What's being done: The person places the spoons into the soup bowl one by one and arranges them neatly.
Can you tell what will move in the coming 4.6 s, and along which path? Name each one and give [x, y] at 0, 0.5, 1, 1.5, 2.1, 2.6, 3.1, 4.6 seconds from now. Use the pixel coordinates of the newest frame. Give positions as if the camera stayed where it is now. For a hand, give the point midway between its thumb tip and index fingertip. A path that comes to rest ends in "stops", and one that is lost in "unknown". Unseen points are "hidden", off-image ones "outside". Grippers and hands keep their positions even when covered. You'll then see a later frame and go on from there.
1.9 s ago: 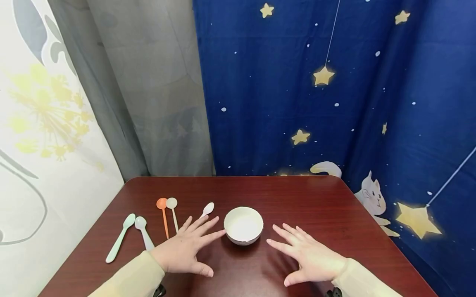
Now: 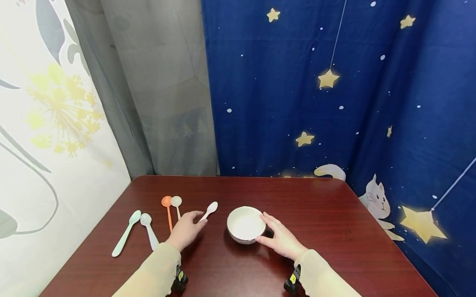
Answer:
left hand: [200, 218] [197, 218] [196, 221] [197, 224] [197, 225] [196, 225] [196, 226] [189, 213]

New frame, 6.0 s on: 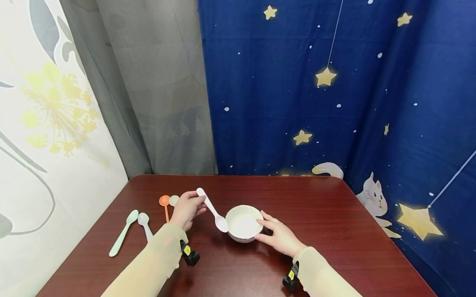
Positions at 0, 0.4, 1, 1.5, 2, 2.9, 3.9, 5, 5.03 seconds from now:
pale pink plastic spoon: [213, 210] [221, 206] [233, 206] [239, 211] [243, 213] stops
left hand: [199, 195] [209, 191] [226, 190] [234, 197] [237, 199] [236, 202] [215, 199] [188, 208] [187, 208]

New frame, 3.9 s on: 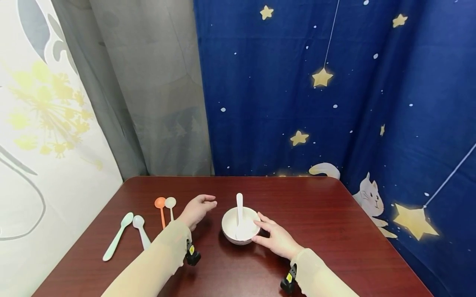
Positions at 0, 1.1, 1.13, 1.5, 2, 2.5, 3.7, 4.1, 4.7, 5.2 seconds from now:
beige long-handled spoon: [172, 217] [172, 217] [172, 217] [172, 217] [172, 217] [174, 220] [185, 219] stops
left hand: [212, 201] [184, 210] [183, 210] [174, 212] [169, 220] [168, 224] [172, 229] [173, 228] [175, 221] [178, 218]

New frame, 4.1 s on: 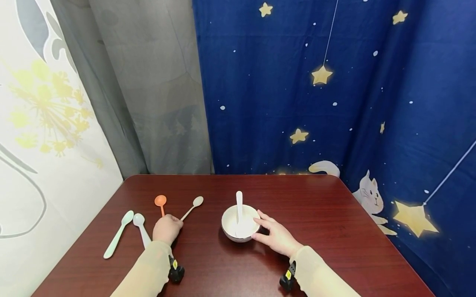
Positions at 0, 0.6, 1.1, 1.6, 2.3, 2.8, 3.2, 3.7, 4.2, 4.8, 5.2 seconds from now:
beige long-handled spoon: [185, 215] [185, 214] [186, 213] [189, 210] [189, 212] [190, 213] [191, 209] [197, 198] [213, 198] [230, 207] [231, 209]
left hand: [173, 226] [175, 219] [178, 216] [176, 212] [172, 208] [172, 207] [174, 200] [180, 189] [198, 185] [219, 192] [222, 195]

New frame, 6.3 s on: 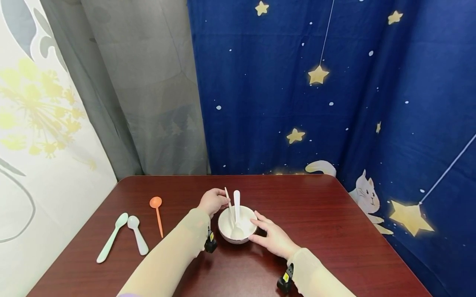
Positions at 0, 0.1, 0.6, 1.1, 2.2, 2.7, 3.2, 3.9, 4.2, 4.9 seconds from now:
left hand: [224, 198] [225, 198] [228, 199] [228, 202] [200, 201] [186, 206] [171, 210] [156, 214] [155, 214] [154, 219]

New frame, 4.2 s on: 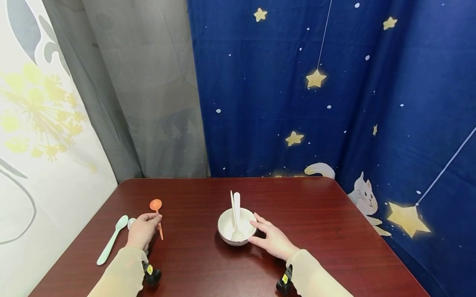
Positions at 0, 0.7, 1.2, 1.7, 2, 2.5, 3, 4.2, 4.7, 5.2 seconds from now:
orange long-handled spoon: [159, 219] [159, 220] [159, 219] [169, 217] [178, 218] [181, 218] [181, 218] [177, 216] stops
left hand: [155, 216] [154, 221] [156, 225] [164, 223] [170, 223] [172, 224] [166, 232] [163, 223] [161, 219] [158, 215]

